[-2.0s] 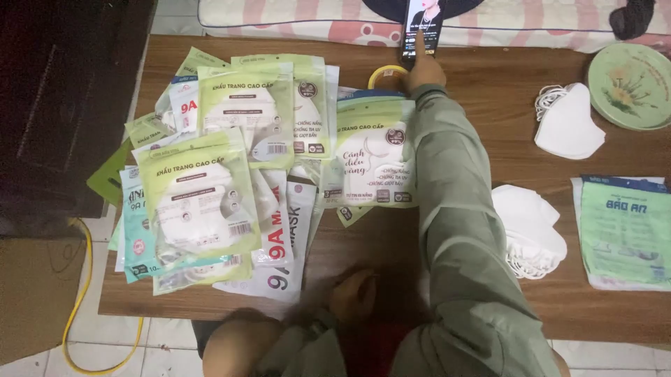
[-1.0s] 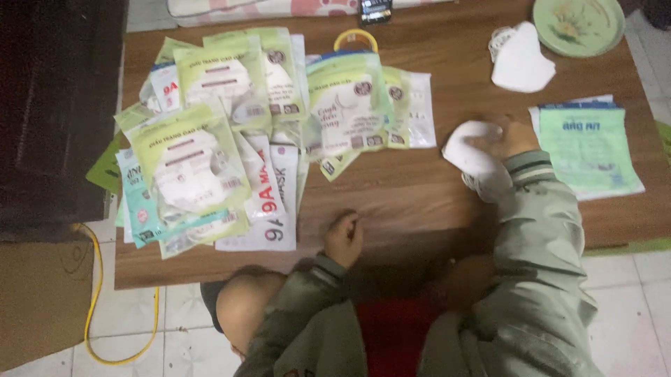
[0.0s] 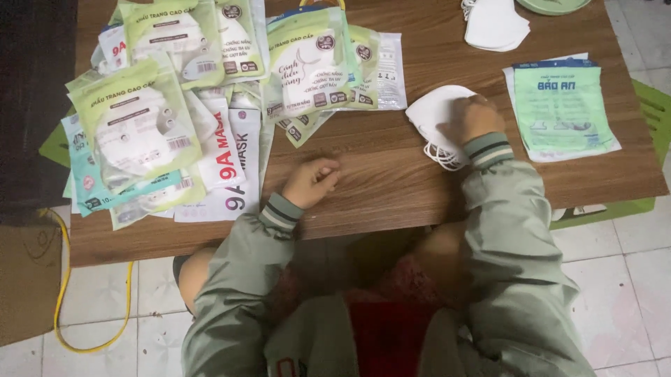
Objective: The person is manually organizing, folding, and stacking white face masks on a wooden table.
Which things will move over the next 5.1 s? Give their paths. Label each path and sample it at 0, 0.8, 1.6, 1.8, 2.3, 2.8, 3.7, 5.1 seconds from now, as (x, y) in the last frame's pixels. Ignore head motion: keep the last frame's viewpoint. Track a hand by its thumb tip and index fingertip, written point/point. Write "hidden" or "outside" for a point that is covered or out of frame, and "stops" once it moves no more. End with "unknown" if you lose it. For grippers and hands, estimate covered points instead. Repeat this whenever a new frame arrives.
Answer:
stack of white face masks: (440, 120) (435, 120) (433, 118) (431, 120) (453, 110) stops
bunch of folded white face masks: hidden hidden hidden hidden (384, 148) (364, 164) (317, 151) (341, 161)
left hand: (337, 176)/(339, 165) (339, 181)/(341, 171) (339, 181)/(340, 171) (340, 180)/(339, 170) (348, 167)/(343, 149) (336, 165)/(333, 155) (286, 143)/(299, 144) (308, 154)/(318, 152)
right hand: (442, 123)/(456, 106) (431, 128)/(459, 87) (446, 121)/(454, 94) (446, 107)/(447, 94) (396, 122)/(401, 114) (380, 137)/(381, 132) (362, 154)/(370, 135) (349, 153)/(352, 132)

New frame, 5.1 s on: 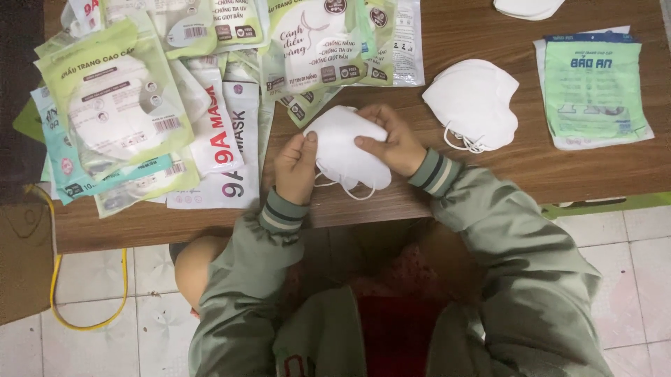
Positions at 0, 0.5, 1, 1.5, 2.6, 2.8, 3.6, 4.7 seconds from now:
bunch of folded white face masks: (346, 147) (342, 150) (350, 159) (344, 156) (350, 162) (353, 164) (351, 165) (346, 161)
folded white face mask: hidden hidden (460, 94) (464, 82) (350, 159) (354, 161) (351, 163) (346, 159)
folded white face mask: hidden hidden hidden hidden hidden hidden (475, 87) (402, 134)
left hand: (309, 138)/(319, 135) (312, 139)/(319, 131) (323, 141)/(329, 144) (318, 140)/(326, 140) (325, 141)/(314, 114) (341, 153)/(348, 143) (335, 150)/(341, 140) (338, 146)/(337, 137)
right hand: (355, 139)/(359, 114) (436, 87)/(446, 89) (456, 102)/(488, 67) (491, 61)/(498, 66) (362, 138)/(364, 129) (363, 138)/(365, 133) (451, 108)/(457, 97) (405, 124)/(405, 114)

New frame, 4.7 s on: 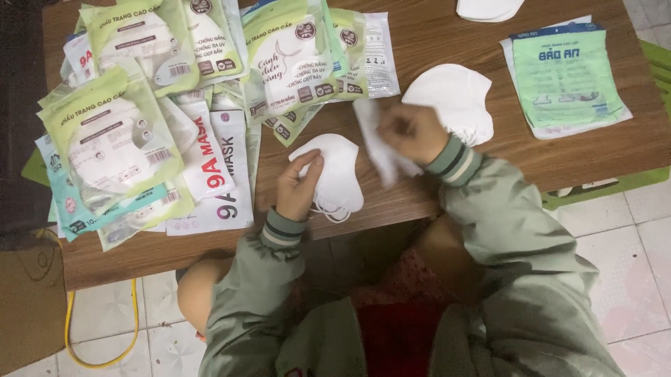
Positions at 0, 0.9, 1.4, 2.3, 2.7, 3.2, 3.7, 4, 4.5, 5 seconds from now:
bunch of folded white face masks: (329, 173) (336, 179) (336, 180) (335, 187) (340, 181) (336, 170) (334, 169) (334, 172) stops
folded white face mask: (377, 141) (340, 177) (339, 177) hidden hidden hidden hidden hidden hidden hidden
folded white face mask: hidden (447, 86) (443, 89) (341, 159) (346, 166) (339, 162) (334, 166) (335, 170) hidden hidden
left hand: (319, 159)/(318, 151) (314, 160)/(323, 155) (313, 160)/(322, 156) (313, 159)/(321, 157) (313, 161)/(324, 156) (303, 159)/(312, 156) (301, 157)/(313, 156) (309, 155)/(316, 148) (315, 163)/(313, 147) (316, 164)/(320, 153)
right hand: (379, 131)/(378, 122) (427, 117)/(431, 98) (437, 108)/(438, 102) (347, 158)/(343, 157) (353, 149)/(357, 125) (363, 134)/(366, 130) (358, 138)/(362, 140) (352, 146)/(359, 146) (416, 112)/(423, 91) (422, 113)/(429, 94)

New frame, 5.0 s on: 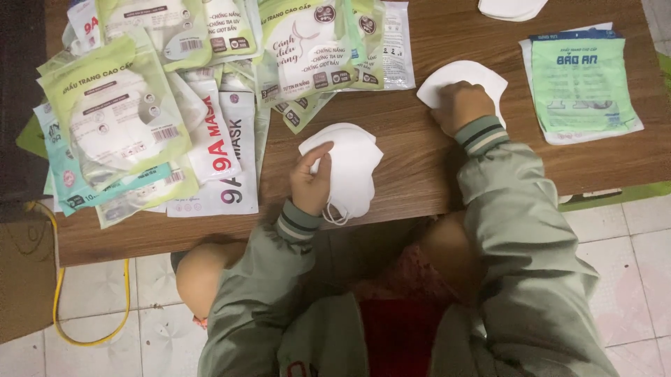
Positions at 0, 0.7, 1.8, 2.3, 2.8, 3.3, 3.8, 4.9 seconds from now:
folded white face mask: (463, 84) (375, 142) (351, 171) (349, 171) hidden hidden hidden hidden
folded white face mask: hidden hidden (466, 82) (430, 81) (351, 163) (351, 173) hidden hidden
folded white face mask: hidden hidden hidden hidden hidden hidden (465, 84) (417, 109)
right hand: (435, 111)/(442, 93) (378, 142)/(377, 132) (446, 108)/(452, 95) (439, 95)/(439, 90) (350, 172)/(349, 168) (392, 123)/(395, 113) (456, 108)/(459, 96) (445, 84)/(449, 89)

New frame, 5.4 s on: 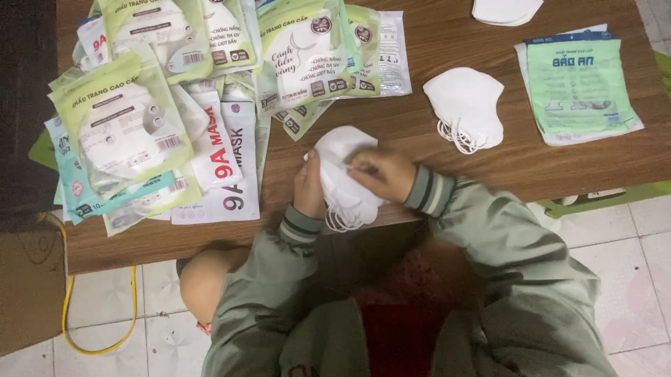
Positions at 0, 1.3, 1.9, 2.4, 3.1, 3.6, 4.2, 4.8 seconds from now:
folded white face mask: hidden (459, 89) (459, 89) (456, 90) (349, 162) (351, 169) hidden hidden
left hand: (314, 151)/(329, 152) (329, 156)/(334, 152) (327, 155)/(334, 151) (326, 155)/(334, 152) (338, 154)/(341, 154) (335, 158)/(337, 153) stops
right hand: (347, 173)/(346, 166) (457, 107)/(457, 102) (451, 114)/(455, 101) (459, 100)/(461, 93) (350, 173)/(342, 162) (426, 116)/(431, 94) (451, 113)/(456, 103) (454, 105)/(455, 100)

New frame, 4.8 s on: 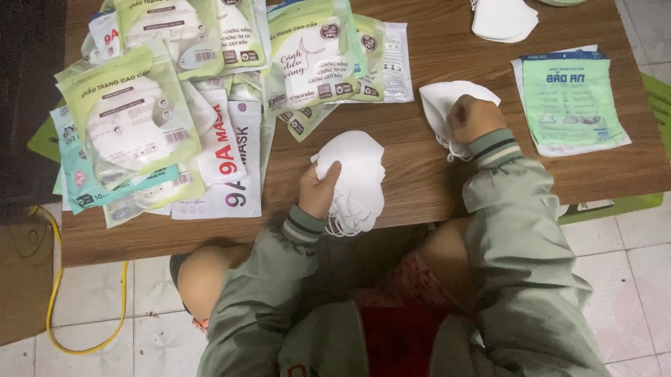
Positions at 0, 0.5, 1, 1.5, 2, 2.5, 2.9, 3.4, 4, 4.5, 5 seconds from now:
bunch of folded white face masks: (351, 181) (353, 186) (351, 182) (348, 188) (342, 168) (343, 180) (348, 179) (348, 174) (350, 177) (351, 181) (355, 196)
folded white face mask: (451, 105) (361, 159) (352, 173) hidden hidden hidden hidden hidden hidden hidden hidden
left hand: (338, 161)/(341, 157) (337, 153)/(341, 153) (335, 160)/(334, 157) (335, 162)/(326, 154) (307, 157)/(318, 153) (313, 174)/(323, 163) (314, 170)/(329, 175) (319, 165)/(330, 168) (320, 172)/(325, 164) (312, 168)/(323, 158) (359, 229)/(350, 155)
right hand: (454, 115)/(455, 111) (381, 162)/(381, 154) (379, 148)/(376, 141) (374, 202)/(349, 152) (363, 175)/(371, 177) (354, 179)/(362, 175) (351, 179)/(354, 172) (353, 182)/(352, 171) (355, 175)/(355, 171) (360, 176)/(357, 170) (359, 212)/(358, 201)

